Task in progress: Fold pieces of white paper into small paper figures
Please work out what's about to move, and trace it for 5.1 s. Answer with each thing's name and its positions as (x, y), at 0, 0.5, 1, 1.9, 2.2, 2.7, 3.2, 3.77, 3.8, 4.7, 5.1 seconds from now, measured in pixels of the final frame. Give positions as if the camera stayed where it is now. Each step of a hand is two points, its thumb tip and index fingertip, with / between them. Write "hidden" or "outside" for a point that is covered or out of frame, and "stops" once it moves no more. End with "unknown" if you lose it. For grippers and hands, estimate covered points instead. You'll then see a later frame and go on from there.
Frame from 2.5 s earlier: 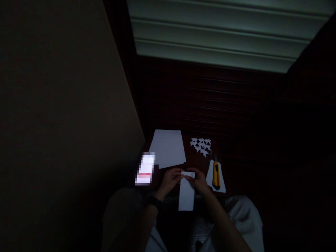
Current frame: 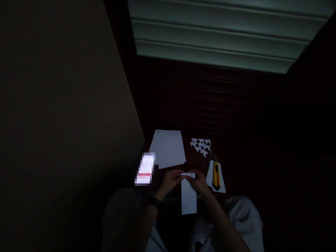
folded white paper: (189, 193) (189, 194) (190, 194) (189, 193) (189, 193) (188, 191) (187, 187) (187, 188) (187, 188) (188, 185) (187, 185)
left hand: (184, 176)/(184, 172) (185, 177)/(185, 174) (184, 176)/(185, 173) (184, 175)/(184, 173) (183, 174)/(183, 172) (182, 173)/(182, 171) (179, 171)/(180, 169) (180, 172)/(180, 170) (180, 171)/(180, 170) (179, 171)/(179, 169) (181, 174)/(180, 168)
right hand: (187, 176)/(188, 173) (187, 177)/(187, 174) (187, 177)/(187, 173) (189, 175)/(188, 172) (190, 173)/(191, 176) (193, 171)/(191, 175) (191, 170)/(189, 173) (189, 169)/(189, 174) (189, 169)/(188, 174) (189, 170)/(189, 176) (188, 172)/(188, 177)

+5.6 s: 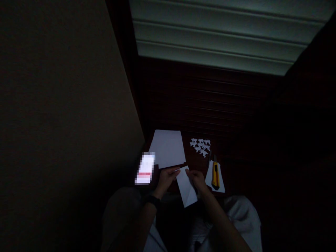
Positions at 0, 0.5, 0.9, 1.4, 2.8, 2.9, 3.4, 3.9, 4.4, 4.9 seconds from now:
folded white paper: (187, 186) (186, 187) (186, 186) (185, 185) (182, 176) (182, 176) (182, 176) (181, 178) (181, 174) (179, 174)

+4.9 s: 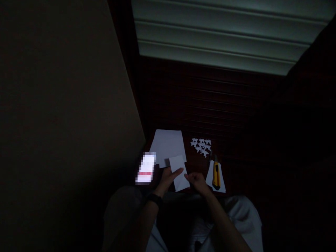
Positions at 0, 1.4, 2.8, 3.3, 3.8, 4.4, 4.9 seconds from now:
folded white paper: (180, 174) (188, 159) (188, 171) (187, 171) (188, 175) (195, 183) (196, 181)
left hand: (180, 170)/(181, 169) (182, 170)/(182, 165) (187, 166)/(188, 169) (184, 165)/(184, 167) (189, 170)/(189, 174) (186, 174)/(187, 178) (178, 172)/(179, 177)
right hand: (188, 175)/(188, 181) (192, 165)/(194, 167) (195, 168)/(191, 169) (207, 169)/(205, 169) (194, 170)/(194, 171) (200, 170)/(203, 172) (202, 169)/(205, 173)

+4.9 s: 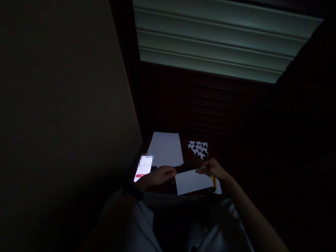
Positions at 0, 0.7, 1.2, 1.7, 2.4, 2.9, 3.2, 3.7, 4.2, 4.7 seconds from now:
folded white paper: (193, 182) (193, 182) (193, 178) (186, 182) (184, 169) (187, 170) (184, 167) (186, 170) (187, 174) (188, 173)
left hand: (176, 174)/(177, 179) (187, 172)/(188, 175) (178, 166)/(179, 165) (185, 174)/(186, 175) (177, 169)/(180, 166) (178, 176)/(177, 169) (185, 177)/(185, 165) (180, 175)/(184, 175) (181, 184)/(182, 183) (181, 188)/(180, 183)
right hand: (199, 171)/(202, 174) (198, 171)/(201, 173) (200, 169)/(202, 172) (196, 174)/(193, 176) (191, 169)/(189, 173) (194, 170)/(191, 174) (188, 170)/(185, 171) (193, 168)/(191, 170) (195, 164)/(194, 168) (197, 163)/(195, 166)

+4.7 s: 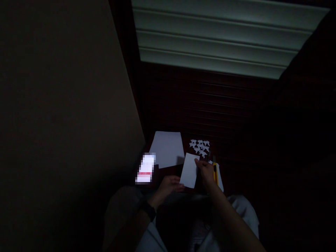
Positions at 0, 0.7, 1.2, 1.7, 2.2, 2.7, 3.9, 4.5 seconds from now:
folded white paper: (190, 171) (184, 172) (184, 168) (184, 169) (183, 168) (184, 173) (186, 178) (182, 177)
left hand: (183, 186)/(182, 181) (181, 171)/(184, 171) (181, 167)/(182, 169) (182, 166)/(184, 168) (180, 167)/(182, 167) (178, 168)/(180, 164) (178, 170)/(177, 162) (178, 170)/(178, 170)
right hand: (198, 161)/(197, 164) (191, 171)/(191, 173) (193, 167)/(193, 171) (193, 168)/(195, 172) (195, 169)/(194, 165) (192, 178)/(189, 176) (192, 175)/(191, 173) (191, 170)/(188, 163)

